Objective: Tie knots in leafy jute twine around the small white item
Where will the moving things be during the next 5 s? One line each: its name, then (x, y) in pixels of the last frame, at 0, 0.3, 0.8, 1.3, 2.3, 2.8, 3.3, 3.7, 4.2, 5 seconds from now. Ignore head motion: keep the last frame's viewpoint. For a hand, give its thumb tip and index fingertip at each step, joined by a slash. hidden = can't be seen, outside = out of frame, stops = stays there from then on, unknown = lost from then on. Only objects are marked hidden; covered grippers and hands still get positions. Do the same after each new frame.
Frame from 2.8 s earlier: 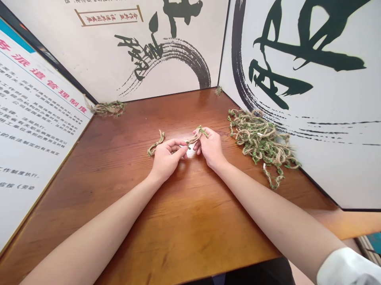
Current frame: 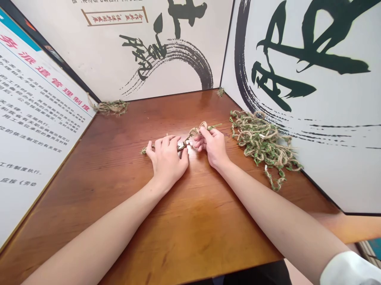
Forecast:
left hand: (185, 149)/(182, 140) (187, 147)/(187, 133) (178, 143)/(186, 144) (178, 146)/(177, 153) (182, 142)/(186, 140) (190, 146)/(182, 140) (188, 146)/(186, 142) (190, 150)/(186, 150) (184, 149)/(180, 153) (187, 149)/(178, 151)
right hand: (199, 127)/(200, 133) (187, 138)/(188, 143) (187, 135)/(190, 137) (202, 135)/(209, 118) (184, 146)/(182, 148) (185, 143)/(184, 145) (180, 142)/(185, 144) (188, 138)/(188, 135) (183, 153)/(183, 147) (178, 159)/(185, 145)

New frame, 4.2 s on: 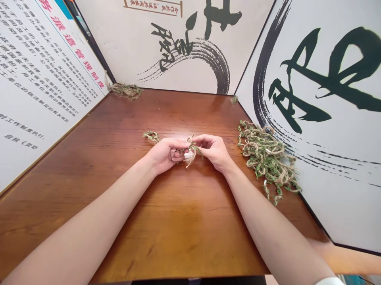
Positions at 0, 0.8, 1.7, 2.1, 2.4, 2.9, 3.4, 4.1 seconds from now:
leafy jute twine strand: (189, 146) (189, 146) (186, 136) (186, 138) stops
left hand: (192, 146)/(186, 149) (194, 147)/(185, 146) (191, 140)/(183, 140) (189, 138)/(181, 139) (190, 140)/(183, 141) stops
right hand: (190, 150)/(190, 143) (184, 154)/(192, 142) (191, 136)/(193, 151) (191, 147)/(192, 138) (189, 144)/(188, 145) (189, 142)/(190, 151) (192, 150)/(188, 140) (191, 140)/(198, 136)

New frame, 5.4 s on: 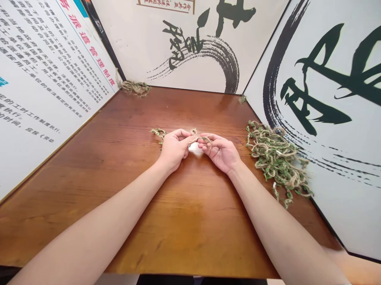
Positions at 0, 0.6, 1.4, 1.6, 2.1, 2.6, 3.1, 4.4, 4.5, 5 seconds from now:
leafy jute twine strand: (196, 137) (198, 138) (195, 136) (195, 136) (196, 136) (196, 138) (198, 143) (199, 141) (199, 142) (199, 147)
left hand: (199, 136)/(190, 139) (203, 140)/(193, 142) (199, 138)/(190, 140) (199, 138)/(190, 141) (199, 138)/(192, 137) (199, 139)/(194, 140) (200, 141)/(202, 146) (202, 142)/(198, 143) (202, 143)/(199, 144) (201, 145)/(200, 145)
right hand: (207, 144)/(202, 136) (201, 137)/(210, 140) (201, 137)/(200, 141) (201, 137)/(200, 141) (199, 142)/(199, 138) (201, 139)/(203, 146) (201, 137)/(203, 146) (211, 129)/(203, 143) (215, 127)/(204, 137) (198, 146)/(200, 143)

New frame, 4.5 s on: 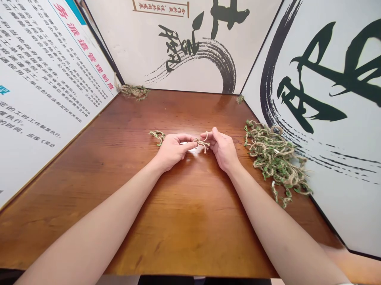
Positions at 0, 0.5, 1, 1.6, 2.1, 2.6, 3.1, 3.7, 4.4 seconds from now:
left hand: (200, 144)/(197, 145) (199, 146)/(198, 146) (197, 143)/(196, 143) (198, 145)/(195, 143) (200, 146)/(191, 142) (201, 147)/(192, 146) (199, 149)/(191, 143) (198, 151)/(192, 146) (198, 154)/(194, 151)
right hand: (211, 128)/(201, 138) (195, 147)/(198, 144) (192, 146)/(198, 145) (198, 145)/(196, 140) (195, 143)/(199, 145) (195, 144)/(199, 147) (195, 149)/(198, 147) (196, 151)/(199, 148) (198, 146)/(202, 148)

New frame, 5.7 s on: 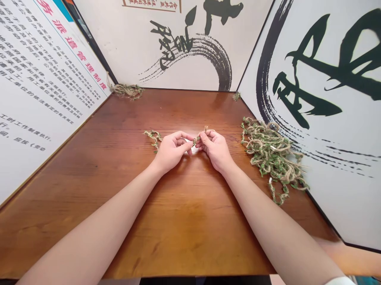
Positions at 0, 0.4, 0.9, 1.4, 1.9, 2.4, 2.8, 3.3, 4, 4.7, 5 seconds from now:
leafy jute twine strand: (193, 141) (194, 141) (192, 138) (193, 139) (193, 140) (191, 139) (191, 139) (188, 140) (186, 140) (186, 139) (185, 142)
left hand: (195, 144)/(193, 142) (195, 144)/(194, 143) (190, 142)/(192, 142) (189, 143)/(192, 143) (189, 142)/(191, 142) (189, 140)/(191, 139) (190, 138)/(191, 137) (184, 137)/(187, 136) (182, 138)/(185, 135) (184, 139)/(184, 131) (183, 141)/(181, 144)
right hand: (198, 132)/(200, 137) (199, 130)/(203, 136) (199, 133)/(200, 137) (200, 138)/(201, 136) (199, 140)/(204, 137) (209, 124)/(209, 129) (189, 141)/(190, 136) (191, 144)/(187, 142) (193, 147)/(188, 142) (195, 141)/(192, 137) (201, 138)/(198, 133)

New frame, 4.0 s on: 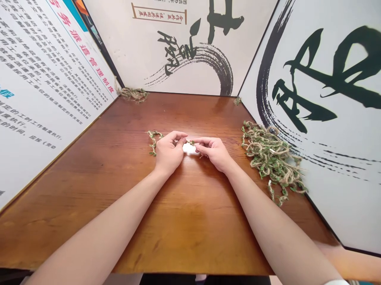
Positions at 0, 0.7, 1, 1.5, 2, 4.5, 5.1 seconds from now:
leafy jute twine strand: (188, 142) (187, 141) (186, 144) (176, 134) (180, 138) hidden (95, 106)
leafy jute twine strand: hidden hidden hidden hidden hidden (186, 108) (188, 128)
left hand: (185, 139)/(187, 137) (186, 140)/(187, 133) (185, 142)/(183, 145) (173, 138)/(169, 131) (179, 141)/(181, 141) (183, 65)/(184, 68) (200, 149)/(199, 158)
right hand: (195, 148)/(190, 143) (197, 143)/(194, 138) (203, 140)/(200, 135) (202, 140)/(198, 140) (200, 141)/(197, 141) (200, 135)/(200, 148) (198, 148)/(189, 141)

